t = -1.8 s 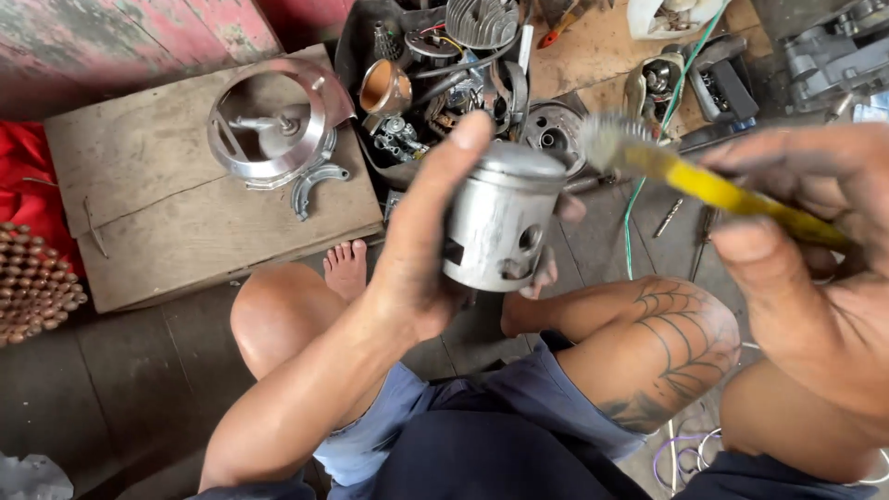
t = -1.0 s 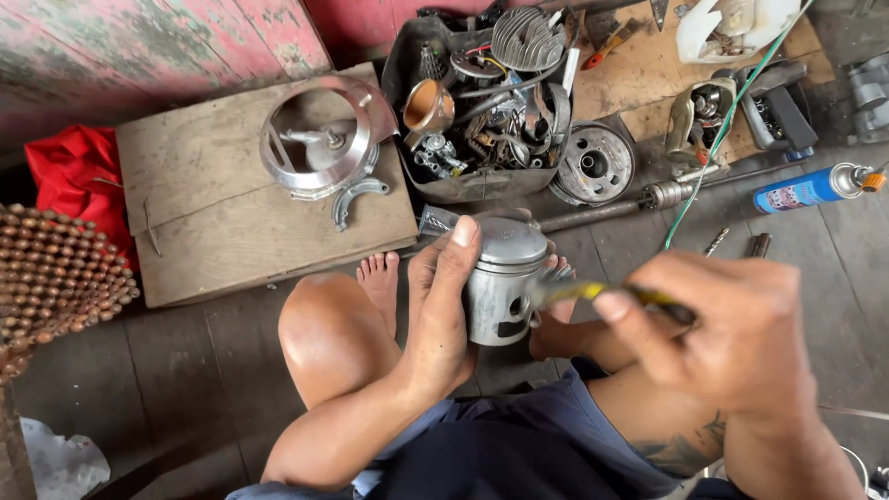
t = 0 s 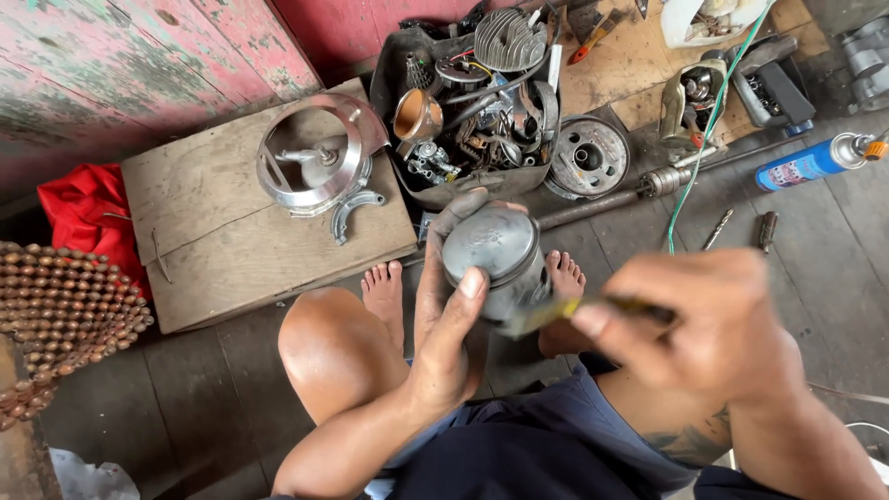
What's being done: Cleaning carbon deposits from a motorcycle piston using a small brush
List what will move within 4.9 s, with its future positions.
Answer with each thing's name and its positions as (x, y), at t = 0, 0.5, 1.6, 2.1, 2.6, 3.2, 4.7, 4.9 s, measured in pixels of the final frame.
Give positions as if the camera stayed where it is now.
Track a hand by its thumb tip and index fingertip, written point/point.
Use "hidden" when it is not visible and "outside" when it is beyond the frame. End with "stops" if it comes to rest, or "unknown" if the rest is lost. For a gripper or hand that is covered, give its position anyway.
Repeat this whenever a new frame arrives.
silver metal piston: (499, 267) (520, 290) (500, 305) (500, 308) (497, 304) (503, 306) stops
small yellow-handled wire brush: (586, 310) (605, 281) (583, 303) (595, 285) (582, 314) (598, 292) (610, 291) (610, 301)
left hand: (476, 279)/(478, 201) (484, 259)/(515, 225) (473, 246)/(516, 251) (477, 246)/(521, 256) (468, 244)/(512, 254) (480, 243)/(524, 256) (490, 249)/(532, 262) (490, 253)/(528, 264)
right hand: (575, 313)/(615, 328) (588, 285)/(619, 302) (563, 309)/(610, 328) (580, 301)/(608, 313) (566, 318)/(613, 331) (585, 294)/(626, 309) (598, 301)/(631, 312) (593, 308)/(634, 319)

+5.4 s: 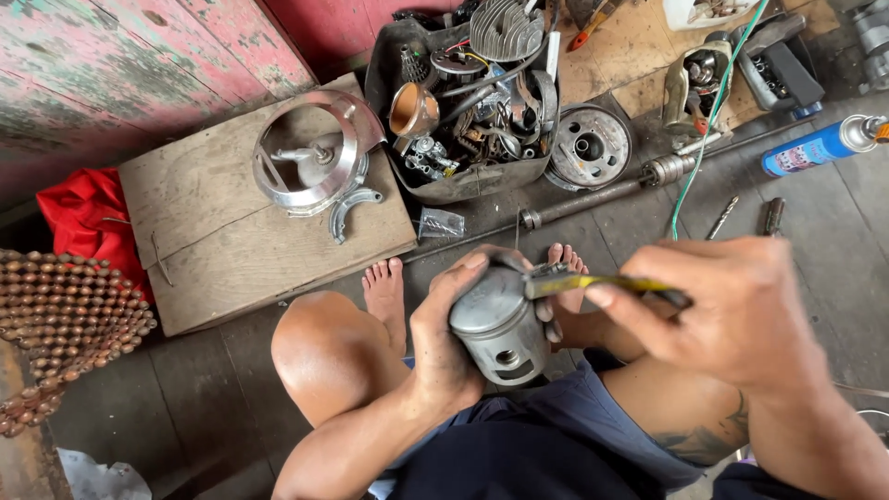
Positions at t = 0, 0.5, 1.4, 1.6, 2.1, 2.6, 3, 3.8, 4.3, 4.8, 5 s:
silver metal piston: (500, 325) (501, 327) (510, 299) (513, 303) (505, 309) (517, 312) (508, 308) (510, 317) (499, 326) (489, 291) (502, 298)
small yellow-handled wire brush: (607, 285) (602, 320) (653, 264) (644, 279) (608, 303) (611, 307) (615, 291) (608, 314) (621, 263) (644, 278) (612, 285)
left hand: (484, 262)/(526, 272) (483, 263)/(519, 272) (523, 263)/(530, 259) (515, 263)/(527, 258) (499, 260)/(535, 266) (512, 260)/(548, 255) (498, 255)/(540, 250) (501, 263)/(544, 269) (475, 274)/(544, 243) (487, 250)/(508, 251) (480, 242)/(518, 260)
right hand: (593, 290)/(636, 311) (581, 333)/(623, 339) (651, 268)/(680, 285) (633, 283)/(668, 297) (594, 305)/(636, 323) (593, 314)/(640, 330) (601, 295)/(627, 315) (595, 318)/(639, 332) (611, 265)/(659, 288) (642, 285)/(670, 300) (614, 297)/(637, 308)

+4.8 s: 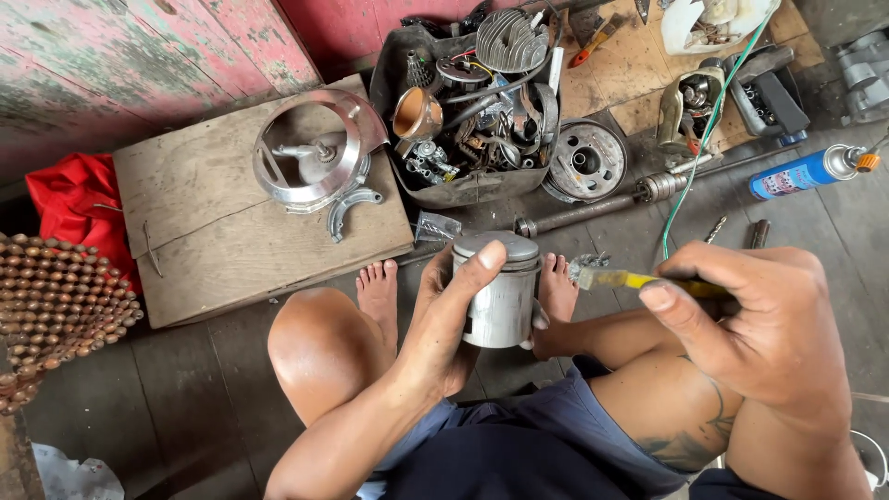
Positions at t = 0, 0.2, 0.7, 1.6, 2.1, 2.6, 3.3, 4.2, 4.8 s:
silver metal piston: (497, 290) (509, 298) (521, 317) (503, 308) (504, 316) (493, 317) (511, 322) (514, 318) (507, 321)
small yellow-handled wire brush: (650, 283) (618, 290) (617, 322) (675, 293) (647, 310) (648, 311) (602, 324) (617, 314) (623, 322)
left hand: (499, 249)/(517, 253) (491, 241)/(526, 261) (525, 283)/(519, 254) (545, 327)/(541, 282) (538, 318)/(532, 252) (533, 321)/(522, 249) (517, 283)/(525, 239) (510, 270)/(527, 237) (499, 274)/(517, 235)
right hand: (649, 289)/(674, 307) (621, 301)/(641, 313) (612, 330)/(656, 352) (676, 304)/(695, 320) (651, 321)/(671, 331) (652, 324)/(675, 326) (602, 331)/(650, 350) (614, 327)/(653, 343) (626, 334)/(671, 350)

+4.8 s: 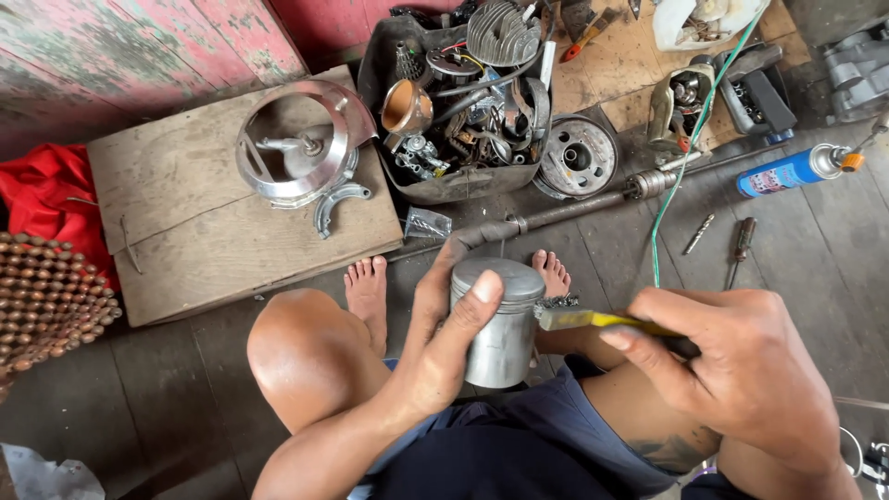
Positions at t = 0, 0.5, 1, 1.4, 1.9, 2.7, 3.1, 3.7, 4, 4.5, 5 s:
silver metal piston: (497, 322) (510, 323) (510, 324) (508, 326) (513, 330) (519, 333) (505, 329) (513, 335) (513, 337) (502, 336) (502, 335)
left hand: (489, 274)/(508, 232) (513, 279)/(532, 243) (508, 277)/(526, 233) (500, 280)/(517, 236) (517, 286)/(535, 261) (527, 290)/(537, 246) (499, 287)/(495, 248) (515, 289)/(534, 257) (520, 291)/(540, 263) (502, 292)/(527, 257) (507, 300)/(514, 240)
right hand: (618, 335)/(664, 351) (619, 337)/(655, 350) (617, 337)/(660, 353) (631, 335)/(673, 349) (611, 342)/(657, 360) (611, 354)/(634, 359) (622, 339)/(667, 356) (613, 349)/(657, 362) (605, 354)/(615, 350) (617, 346)/(655, 359) (619, 350)/(653, 358)

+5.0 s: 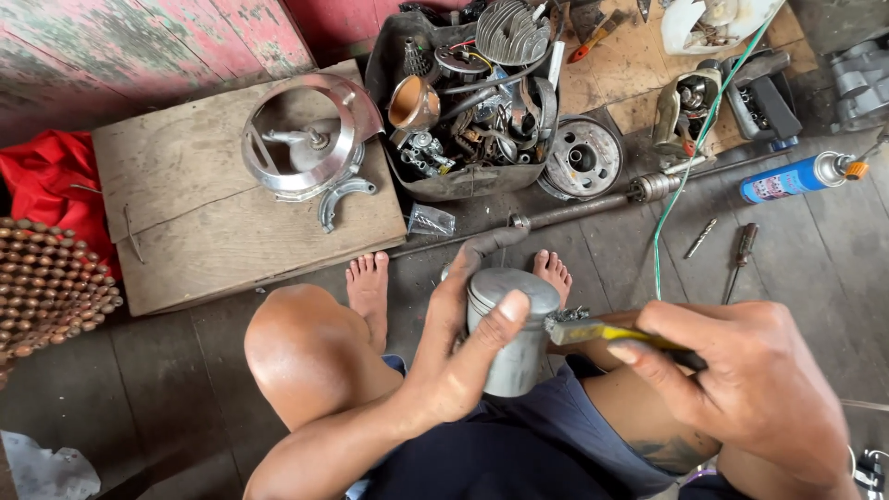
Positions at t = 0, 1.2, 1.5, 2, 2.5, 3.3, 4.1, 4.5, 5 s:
silver metal piston: (511, 332) (512, 334) (510, 335) (516, 338) (491, 307) (503, 326) (504, 324) (512, 338) (516, 351)
small yellow-handled wire brush: (625, 333) (621, 339) (622, 333) (633, 351) (652, 296) (601, 332) (617, 330) (645, 301) (615, 304)
left hand: (517, 297)/(524, 238) (513, 296)/(527, 242) (512, 299)/(520, 243) (521, 315)/(530, 236) (503, 269)/(507, 261) (496, 267)/(534, 320) (495, 290)/(538, 260) (535, 345)/(533, 252) (535, 355)/(552, 299)
right hand: (624, 350)/(658, 358) (616, 359)/(638, 361) (625, 352)/(667, 361) (632, 363)/(610, 336) (677, 312)/(668, 301) (609, 344)/(609, 340) (623, 339)/(612, 340) (664, 317)/(665, 317) (581, 362)/(622, 328)

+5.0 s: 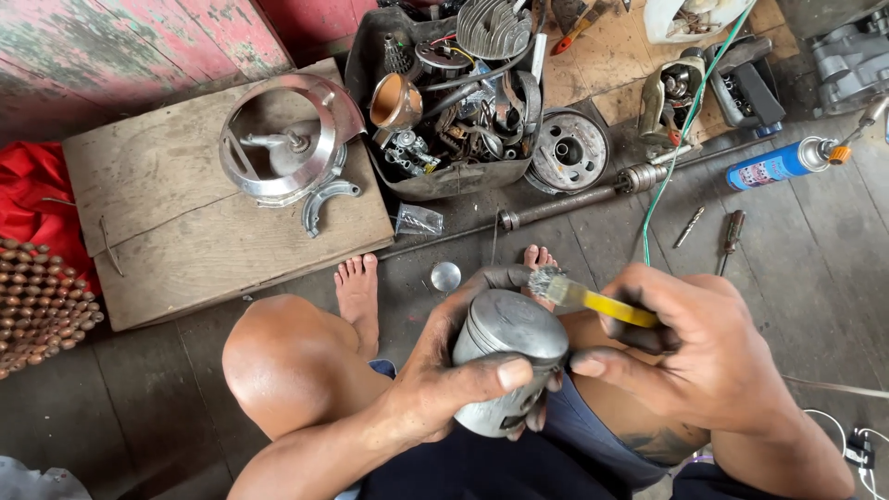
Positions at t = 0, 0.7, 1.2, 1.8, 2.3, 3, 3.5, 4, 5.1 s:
silver metal piston: (507, 362) (510, 361) (525, 383) (515, 376) (515, 371) (500, 353) (499, 326) (498, 333) (489, 328)
small yellow-handled wire brush: (608, 307) (589, 316) (607, 303) (596, 310) (599, 291) (609, 345) (596, 352) (594, 357) (606, 334)
left hand: (526, 368)/(543, 306) (526, 361)/(567, 339) (526, 378)/(594, 353) (510, 365)/(584, 353) (530, 380)/(570, 362) (516, 346)/(543, 329) (502, 298)/(531, 266) (498, 293)/(539, 284) (511, 309)/(514, 283)
right hand: (576, 368)/(616, 331) (552, 365)/(593, 347) (582, 389)/(628, 346) (570, 373)/(598, 343) (569, 363)/(611, 315) (615, 359)/(631, 358) (596, 368)/(618, 370) (595, 370)/(592, 363) (605, 351)/(631, 358)

